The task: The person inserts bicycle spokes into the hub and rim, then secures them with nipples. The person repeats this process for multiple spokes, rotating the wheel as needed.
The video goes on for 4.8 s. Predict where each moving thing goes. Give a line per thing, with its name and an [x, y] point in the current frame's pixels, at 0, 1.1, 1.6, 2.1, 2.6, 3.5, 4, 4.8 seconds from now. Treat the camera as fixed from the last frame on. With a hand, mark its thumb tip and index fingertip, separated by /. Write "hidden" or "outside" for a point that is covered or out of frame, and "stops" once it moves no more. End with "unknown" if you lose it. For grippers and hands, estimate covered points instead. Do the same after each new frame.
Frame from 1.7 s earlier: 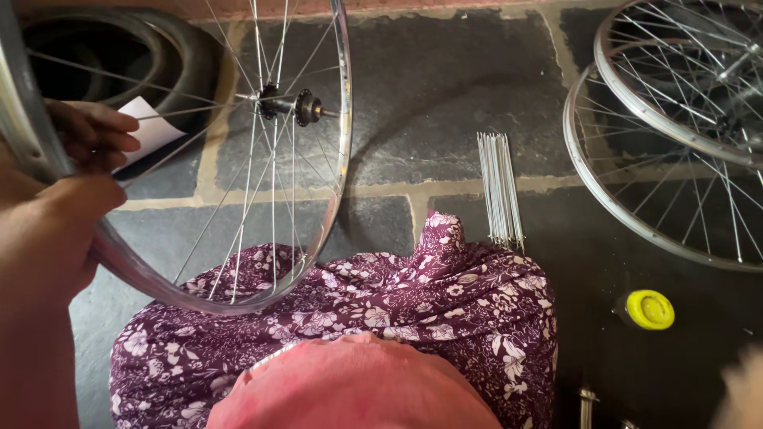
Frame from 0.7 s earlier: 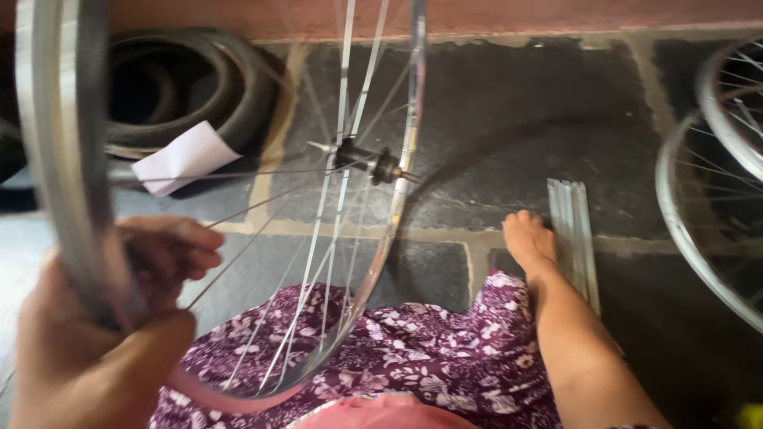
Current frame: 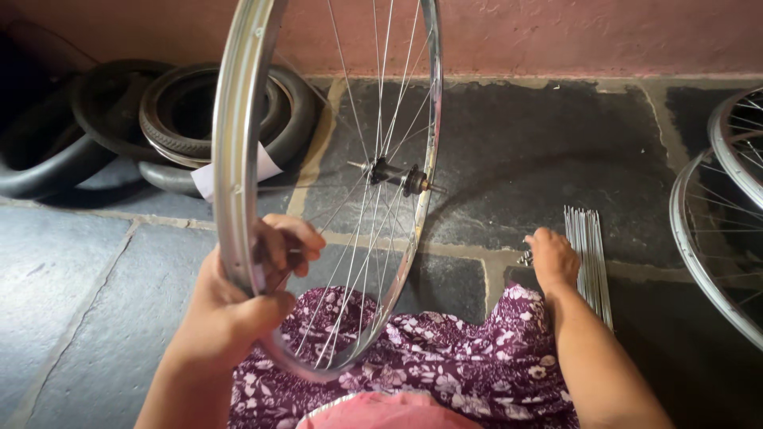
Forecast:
partly laced silver bicycle wheel: [352, 173] [411, 337] [375, 346] [319, 335] [320, 343] [279, 410] [280, 396] [317, 369]
left hand: [286, 307]/[276, 271] outside outside [403, 420]/[419, 421] [404, 428]/[425, 424] outside/[413, 426] outside outside
right hand: [525, 234]/[536, 235] outside outside outside outside outside outside outside

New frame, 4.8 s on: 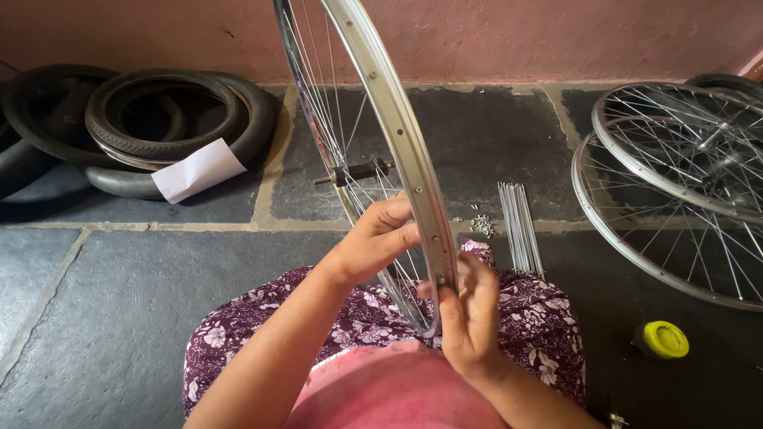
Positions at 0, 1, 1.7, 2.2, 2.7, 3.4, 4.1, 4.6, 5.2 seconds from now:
partly laced silver bicycle wheel: [367, 170] [365, 169] [364, 164] [364, 164] [366, 172] [369, 169] [315, 155] [310, 147] [324, 115]
left hand: [426, 232]/[440, 226] [419, 234]/[433, 232] [420, 234]/[434, 221] [415, 235]/[429, 227] [416, 237]/[429, 228] [419, 236]/[433, 230] [319, 196]/[272, 136] [305, 285]/[260, 244] [291, 217]/[235, 135]
right hand: [446, 290]/[460, 249] [439, 304]/[438, 273] [431, 236]/[437, 229] [433, 281]/[456, 249] [412, 310]/[449, 263] [413, 307]/[445, 262] [324, 326]/[332, 259] [465, 215]/[468, 199] [505, 240]/[522, 237]

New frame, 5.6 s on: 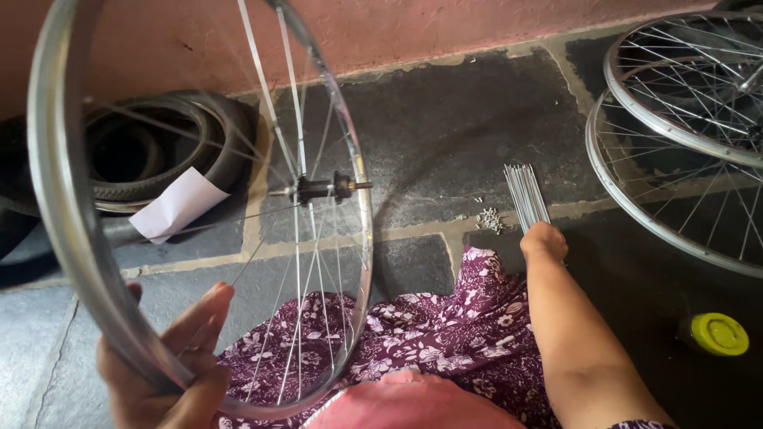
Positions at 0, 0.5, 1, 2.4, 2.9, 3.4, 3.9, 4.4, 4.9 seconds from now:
partly laced silver bicycle wheel: [256, 191] [279, 179] [317, 153] [293, 161] [274, 165] [282, 176] [264, 180] [225, 175] [224, 175]
thin steel spoke: hidden [537, 141] [480, 159] [403, 174] [330, 167] [328, 180] [210, 172] [158, 132] [166, 122]
left hand: [217, 367]/[119, 290] [202, 317]/[123, 230] [216, 268]/[164, 176] [202, 324]/[138, 248] [206, 390]/[150, 300] [248, 178]/[256, 171] [113, 159]/[131, 157] [133, 59]/[32, 82] [63, 55]/[104, 48]
right hand: [535, 232]/[538, 231] [527, 185]/[531, 174] [542, 179]/[519, 171] [453, 181]/[456, 176] [334, 176]/[347, 155] [334, 194]/[350, 169] [320, 199]/[332, 172] [300, 198]/[313, 174] [305, 197]/[317, 170]

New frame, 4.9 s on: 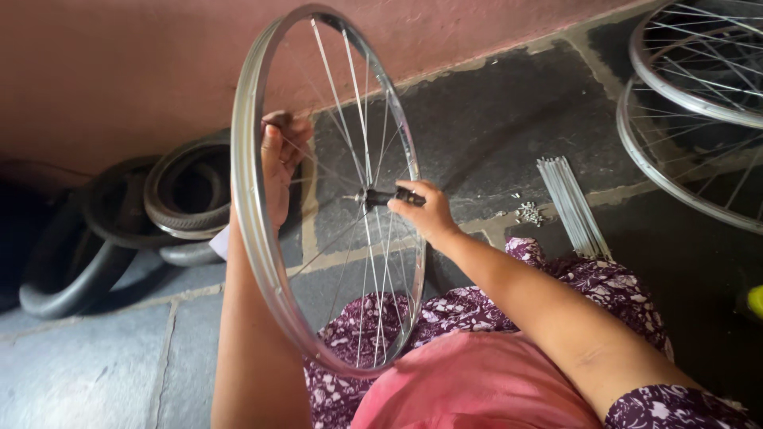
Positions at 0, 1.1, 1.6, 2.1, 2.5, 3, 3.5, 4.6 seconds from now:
partly laced silver bicycle wheel: [343, 194] [343, 202] [361, 195] [400, 136] [411, 126] [420, 154] [441, 190] [422, 215]
small silver spoke nipple: hidden hidden hidden hidden hidden hidden [508, 357] [590, 287]
left hand: [270, 134]/[284, 124] [329, 328]/[314, 288] [329, 305]/[323, 276] [344, 186]/[342, 153] [353, 173]/[355, 139] [420, 204]/[416, 191] [483, 271]/[505, 249] [495, 281]/[504, 268]
right hand: [391, 205]/[397, 183] [392, 218]/[381, 212] [509, 199]/[498, 184] [527, 208]/[527, 206] [529, 208]/[526, 209] [512, 251]/[511, 249] [516, 363]/[509, 352] [596, 291]/[594, 281]

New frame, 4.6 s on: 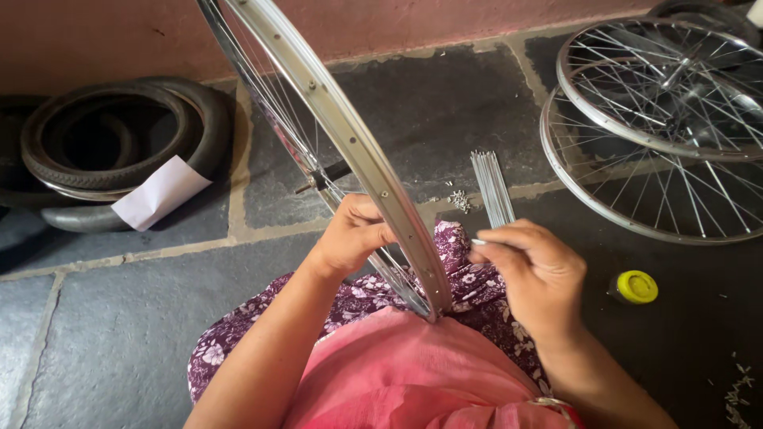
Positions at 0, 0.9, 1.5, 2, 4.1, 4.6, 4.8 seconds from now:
small silver spoke nipple: [478, 242] hidden hidden [419, 234] stops
left hand: [400, 235]/[409, 225] [406, 227]/[416, 219] [403, 224]/[413, 218] [406, 226]/[418, 220] [412, 230]/[423, 220] [414, 223]/[427, 221] [411, 230]/[421, 212]
right hand: [482, 245]/[481, 235] [426, 234]/[425, 225] [422, 233]/[422, 225] [425, 235]/[431, 227] unknown

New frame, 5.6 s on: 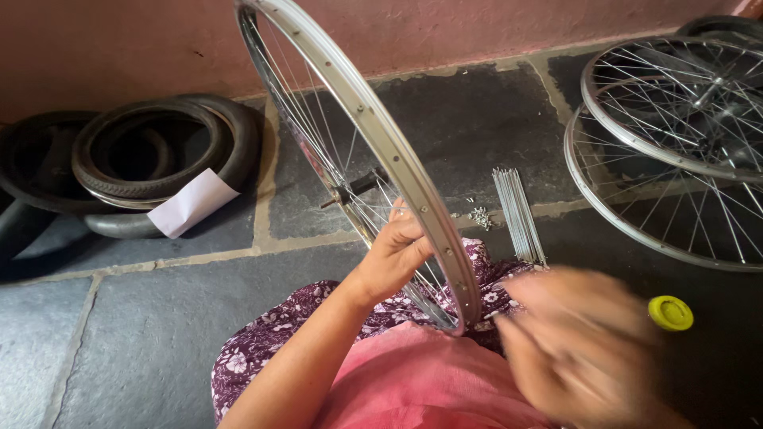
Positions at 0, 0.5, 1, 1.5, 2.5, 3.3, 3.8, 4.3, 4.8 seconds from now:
partly laced silver bicycle wheel: [360, 176] [363, 177] [364, 178] [363, 177] [312, 172] [325, 162] [318, 164] [306, 165] [302, 166]
thin steel spoke: hidden hidden hidden hidden hidden hidden hidden [529, 200] [440, 194]
left hand: [443, 246]/[457, 243] [443, 249]/[450, 238] [442, 249]/[451, 241] [440, 246]/[449, 240] [284, 256]/[266, 218] [294, 257]/[255, 198] [269, 302]/[239, 237] [214, 261]/[186, 210] [204, 264]/[176, 213]
right hand: [497, 300]/[518, 288] [455, 268]/[454, 253] [450, 305]/[486, 283] [448, 305]/[486, 283] [376, 305]/[368, 261] [533, 233]/[539, 235] [534, 225]/[534, 231] [531, 219]/[535, 226] [486, 210]/[470, 199]

